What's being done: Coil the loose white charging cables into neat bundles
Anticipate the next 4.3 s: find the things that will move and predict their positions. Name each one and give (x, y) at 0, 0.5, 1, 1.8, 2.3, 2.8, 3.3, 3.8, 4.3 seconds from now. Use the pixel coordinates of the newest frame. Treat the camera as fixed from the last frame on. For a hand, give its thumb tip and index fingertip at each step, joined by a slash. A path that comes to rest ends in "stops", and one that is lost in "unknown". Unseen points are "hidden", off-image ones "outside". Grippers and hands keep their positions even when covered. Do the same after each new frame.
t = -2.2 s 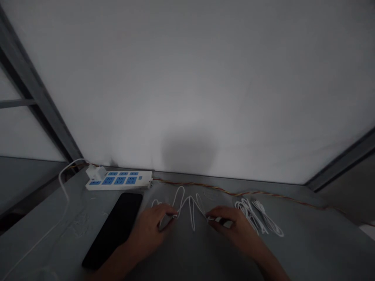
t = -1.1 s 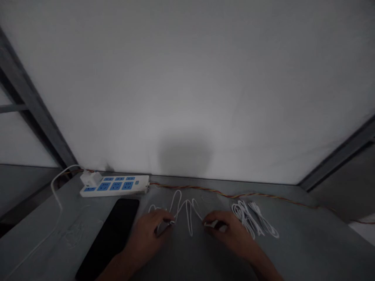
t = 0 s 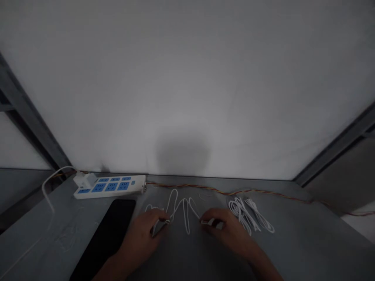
white charging cable: (185, 209) (185, 210) (187, 221) (186, 213) (185, 220) (184, 210) (178, 215) (183, 218) (183, 209)
left hand: (166, 222)/(169, 221) (168, 223)/(172, 221) (168, 219)/(168, 219) (154, 203)/(157, 205) (145, 196)/(150, 198) (135, 192)/(139, 195) (122, 189)/(123, 188) (140, 194)/(137, 190) unknown
right hand: (204, 224)/(200, 224) (204, 222)/(199, 221) (207, 208)/(205, 209) (213, 198)/(212, 207) (209, 209)/(219, 213) (217, 195)/(230, 206) (224, 193)/(225, 197) (211, 213)/(213, 205) (222, 192)/(222, 201)

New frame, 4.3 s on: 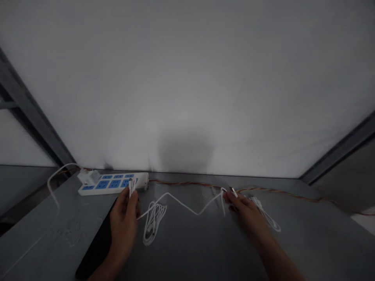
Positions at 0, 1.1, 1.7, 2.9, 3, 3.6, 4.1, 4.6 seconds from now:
white charging cable: (186, 207) (184, 213) (184, 225) (191, 229) (191, 231) (186, 230) (182, 230) (178, 231)
right hand: (226, 189)/(226, 199) (218, 199)/(215, 198) (217, 202)/(212, 192) (204, 204)/(193, 225) (202, 204)/(189, 227) (197, 208)/(191, 239) (189, 235)/(186, 210) (193, 248)/(181, 233)

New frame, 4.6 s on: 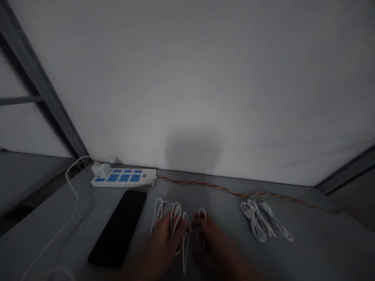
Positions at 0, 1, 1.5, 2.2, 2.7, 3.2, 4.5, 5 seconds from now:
white charging cable: (186, 229) (193, 224) (193, 228) (195, 228) (198, 226) (194, 221) (201, 238) (192, 232)
left hand: (189, 217)/(187, 229) (190, 239)/(193, 215) (193, 241)/(200, 226) (190, 239)/(197, 213) (192, 226)/(197, 217) (185, 217)/(192, 215) (195, 225)/(200, 228) unknown
right hand: (200, 247)/(188, 231) (205, 228)/(202, 215) (197, 230)/(192, 210) (199, 219)/(194, 214) (203, 223)/(198, 217) (208, 213)/(200, 210) (198, 233)/(196, 209) (198, 227)/(195, 221)

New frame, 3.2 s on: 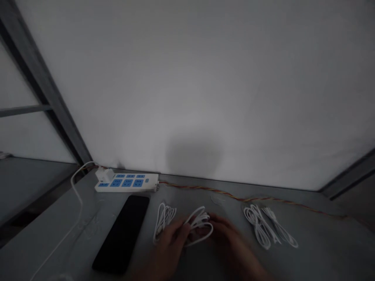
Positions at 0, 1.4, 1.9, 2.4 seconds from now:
white charging cable: (197, 226) (205, 244) (195, 238) (197, 235)
left hand: (188, 222)/(195, 221) (198, 231)/(203, 234) unknown
right hand: (211, 218)/(203, 215) (202, 239)/(199, 215) (201, 233)/(198, 227) (201, 232)/(197, 214)

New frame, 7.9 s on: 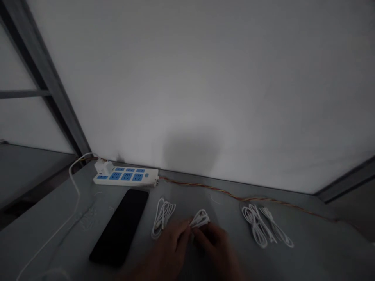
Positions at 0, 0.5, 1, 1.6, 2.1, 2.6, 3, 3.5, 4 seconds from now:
white charging cable: (197, 222) (198, 223) (201, 225) (201, 223) (198, 218) (197, 220) (197, 236) (201, 229) (198, 227)
left hand: (190, 230)/(198, 221) (182, 239)/(196, 220) (186, 234)/(195, 220) (191, 239)/(199, 213) (188, 239)/(195, 212) (195, 238)/(199, 211) (191, 241)/(202, 227) (196, 235)/(197, 229) (195, 234)/(200, 230)

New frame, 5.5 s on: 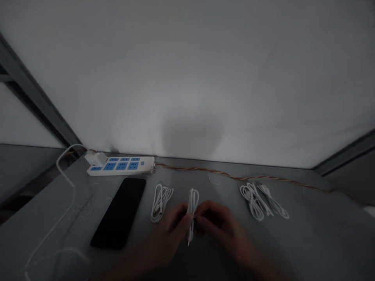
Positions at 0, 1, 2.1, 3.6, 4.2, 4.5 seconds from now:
white charging cable: (192, 215) (190, 205) (193, 205) (199, 207) (241, 194) (258, 196)
white charging cable: (161, 203) (161, 203) (161, 203) (161, 203) (166, 197) (180, 212)
left hand: (195, 212)/(196, 225) (188, 208)/(190, 212) (190, 209)/(192, 214) (191, 211)/(192, 199) (166, 196)/(162, 189) (173, 204)/(181, 202)
right hand: (195, 216)/(196, 221) (191, 210)/(188, 213) (193, 207)/(191, 211) (199, 201)/(198, 205) (244, 190)/(243, 188) (221, 190)/(217, 185)

